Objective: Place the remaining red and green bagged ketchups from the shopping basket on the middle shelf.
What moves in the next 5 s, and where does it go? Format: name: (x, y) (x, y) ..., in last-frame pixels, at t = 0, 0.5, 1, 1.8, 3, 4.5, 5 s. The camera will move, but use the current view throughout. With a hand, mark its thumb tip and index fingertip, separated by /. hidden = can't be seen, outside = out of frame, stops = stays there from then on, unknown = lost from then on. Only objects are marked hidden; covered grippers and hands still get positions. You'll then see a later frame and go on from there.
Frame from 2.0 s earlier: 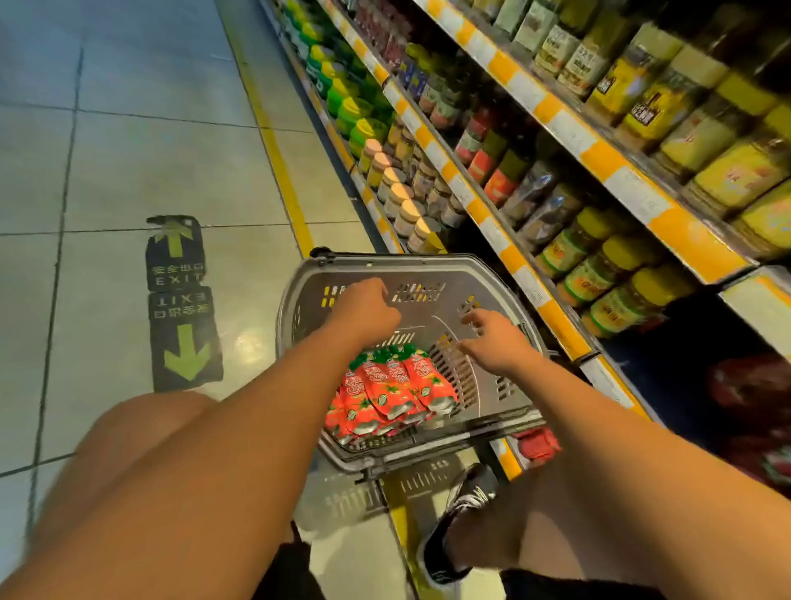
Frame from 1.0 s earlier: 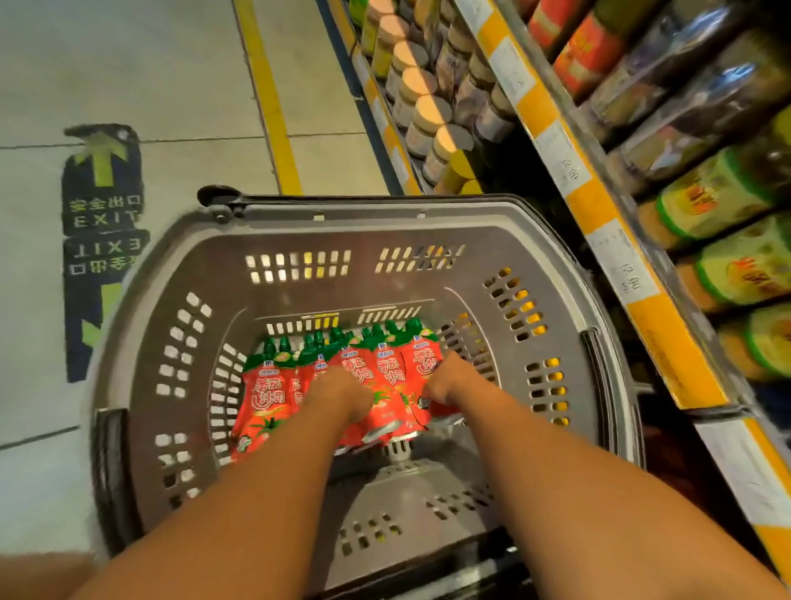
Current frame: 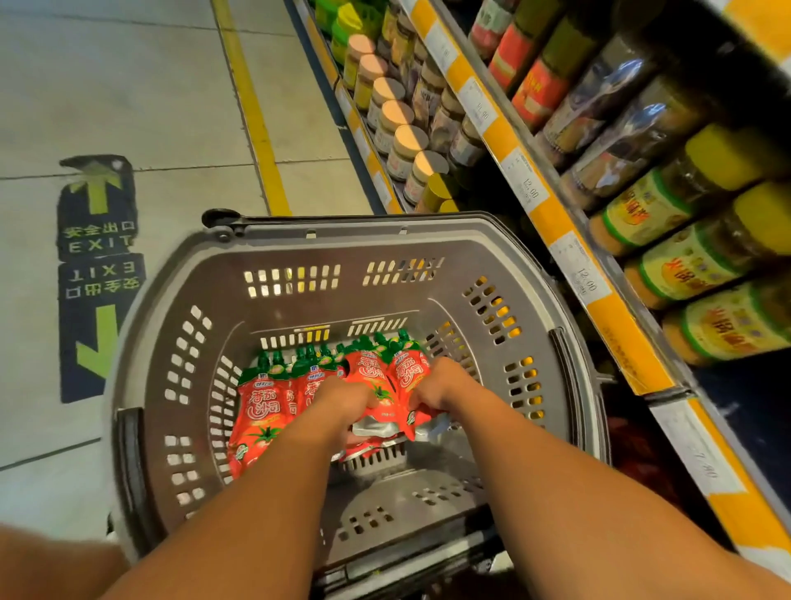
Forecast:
red and green ketchup pouch: (372, 388) (423, 367) (569, 438) outside outside hidden outside
red and green ketchup pouch: (412, 381) (463, 329) (703, 415) outside outside hidden hidden
left hand: (374, 411)/(366, 402) (418, 413)/(413, 376) (516, 507)/(550, 411) (779, 492)/(759, 448) outside unknown
right hand: (411, 408)/(420, 404) (469, 356)/(480, 340) (695, 493)/(738, 445) outside outside unknown

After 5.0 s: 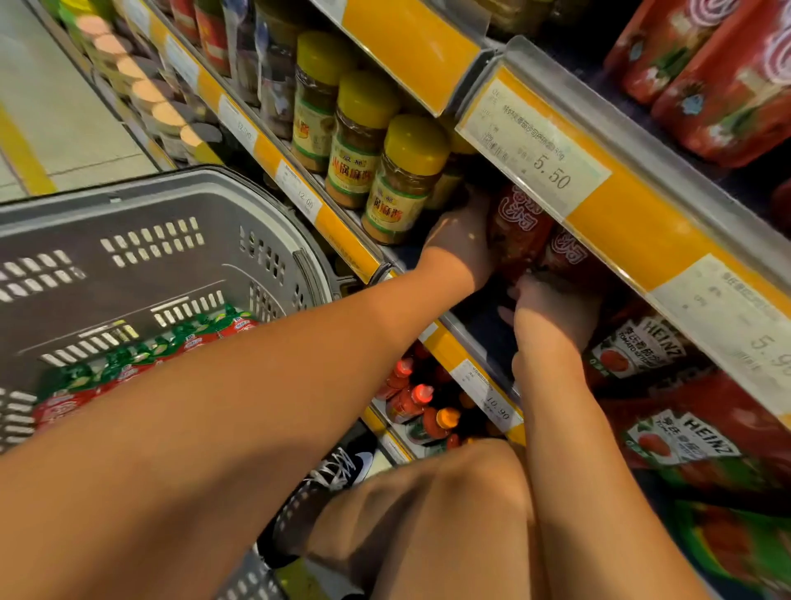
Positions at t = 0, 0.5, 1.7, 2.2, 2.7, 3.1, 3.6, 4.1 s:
red and green ketchup pouch: hidden hidden hidden hidden (83, 422) (83, 422) (81, 415) (87, 389)
red and green ketchup pouch: hidden hidden (213, 368) (213, 368) (213, 368) (211, 370) (206, 375) (194, 360)
left hand: (503, 241)/(488, 199) (458, 265)/(456, 242) outside (54, 387)/(53, 388) (91, 389)/(85, 394) (99, 414)/(51, 402) (85, 418)/(77, 420) (68, 392)/(69, 376)

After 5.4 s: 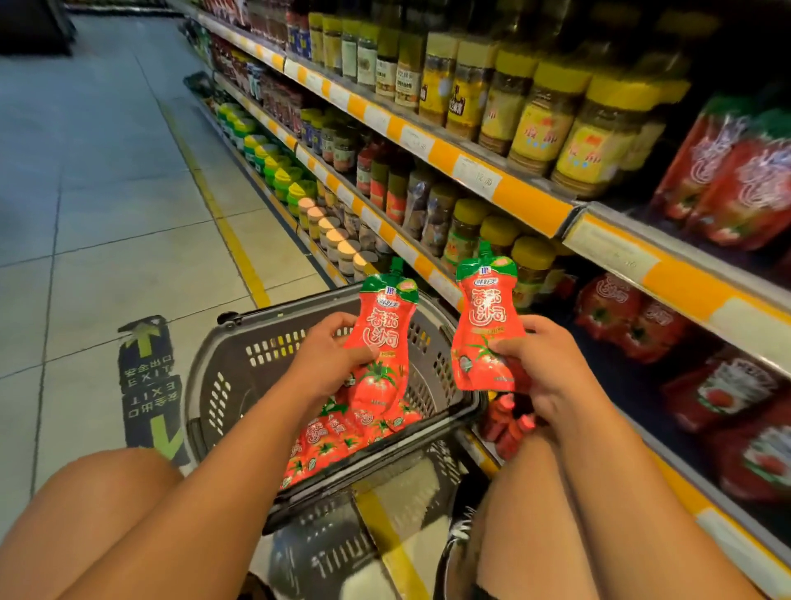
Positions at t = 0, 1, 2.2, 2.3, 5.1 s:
red and green ketchup pouch: (382, 346) (546, 330) (588, 325) (588, 325) (645, 287)
red and green ketchup pouch: (487, 324) (624, 350) (667, 354) (665, 353) hidden
left hand: (378, 354)/(367, 333) (539, 343)/(538, 323) (583, 336)/(575, 302) (587, 337)/(574, 308) (614, 300)/(606, 277)
right hand: (487, 349)/(494, 327) (612, 370)/(626, 356) (629, 380)/(648, 383) (632, 385)/(643, 391) unknown

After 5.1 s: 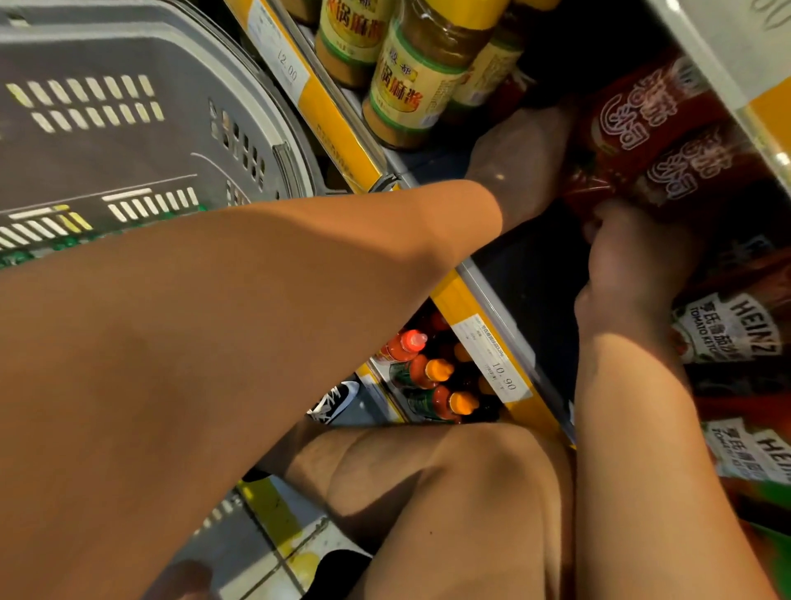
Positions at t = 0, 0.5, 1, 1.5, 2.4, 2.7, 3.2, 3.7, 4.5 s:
red and green ketchup pouch: (630, 121) (629, 117) (590, 149) stops
red and green ketchup pouch: hidden hidden hidden hidden (67, 310) (67, 310) (67, 310) (70, 309) (83, 298)
red and green ketchup pouch: hidden hidden hidden hidden (235, 266) (235, 266) (235, 266) (226, 261) (214, 261)
left hand: (577, 139)/(581, 87) (579, 143)/(574, 80) (539, 179)/(525, 137) (95, 118)/(128, 46) outside (37, 207)/(29, 214) (77, 288)/(65, 289) (97, 294)/(66, 295) (104, 299)/(83, 288)

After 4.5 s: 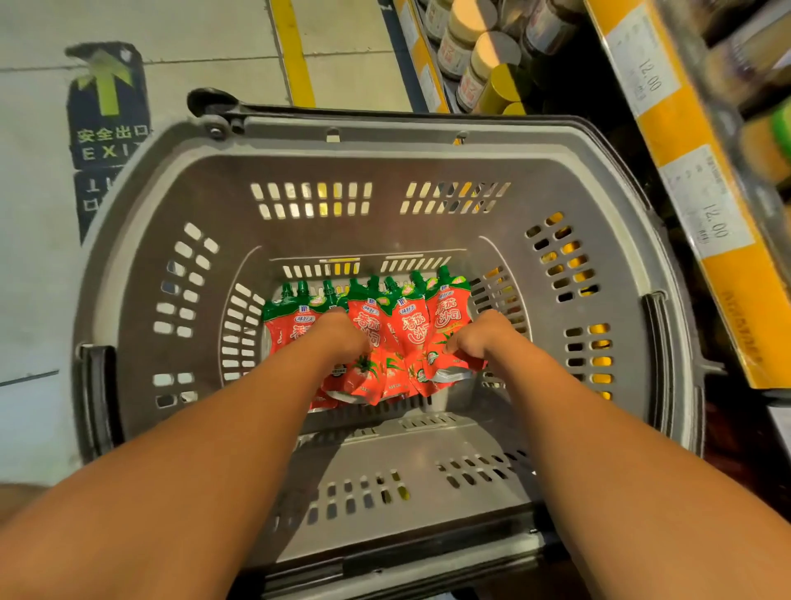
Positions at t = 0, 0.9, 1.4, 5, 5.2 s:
red and green ketchup pouch: (360, 346) (408, 357) outside outside outside
red and green ketchup pouch: (451, 328) (518, 316) outside hidden hidden
left hand: (366, 346)/(345, 325) (415, 348)/(396, 318) (692, 593)/(703, 501) outside outside
right hand: (439, 352)/(457, 349) (539, 373)/(553, 356) outside unknown

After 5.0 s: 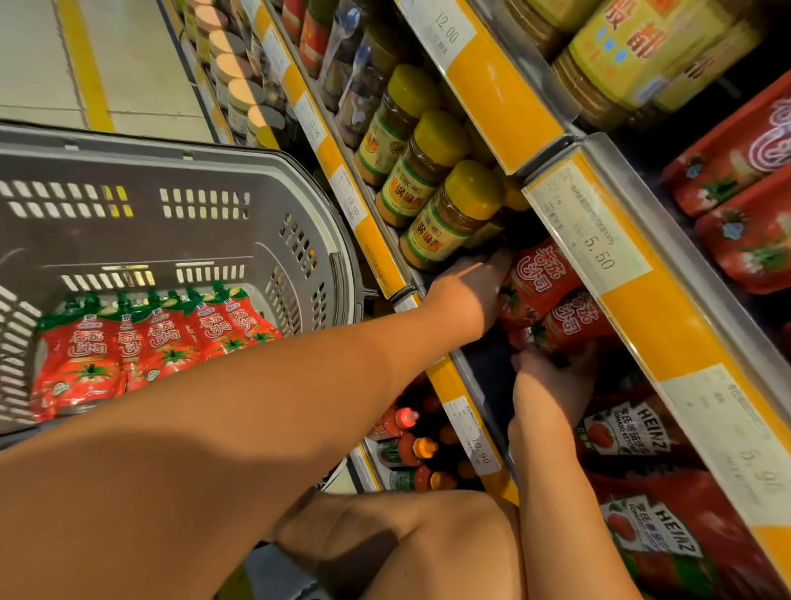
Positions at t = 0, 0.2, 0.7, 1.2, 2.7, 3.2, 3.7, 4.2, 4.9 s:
left hand: (500, 294)/(505, 249) (504, 291)/(512, 243) (511, 290)/(516, 245) (510, 307)/(501, 274) (72, 254)/(73, 219) (82, 285)/(83, 266) (114, 328)/(109, 324) (108, 336)/(95, 346) (108, 349)/(66, 334)

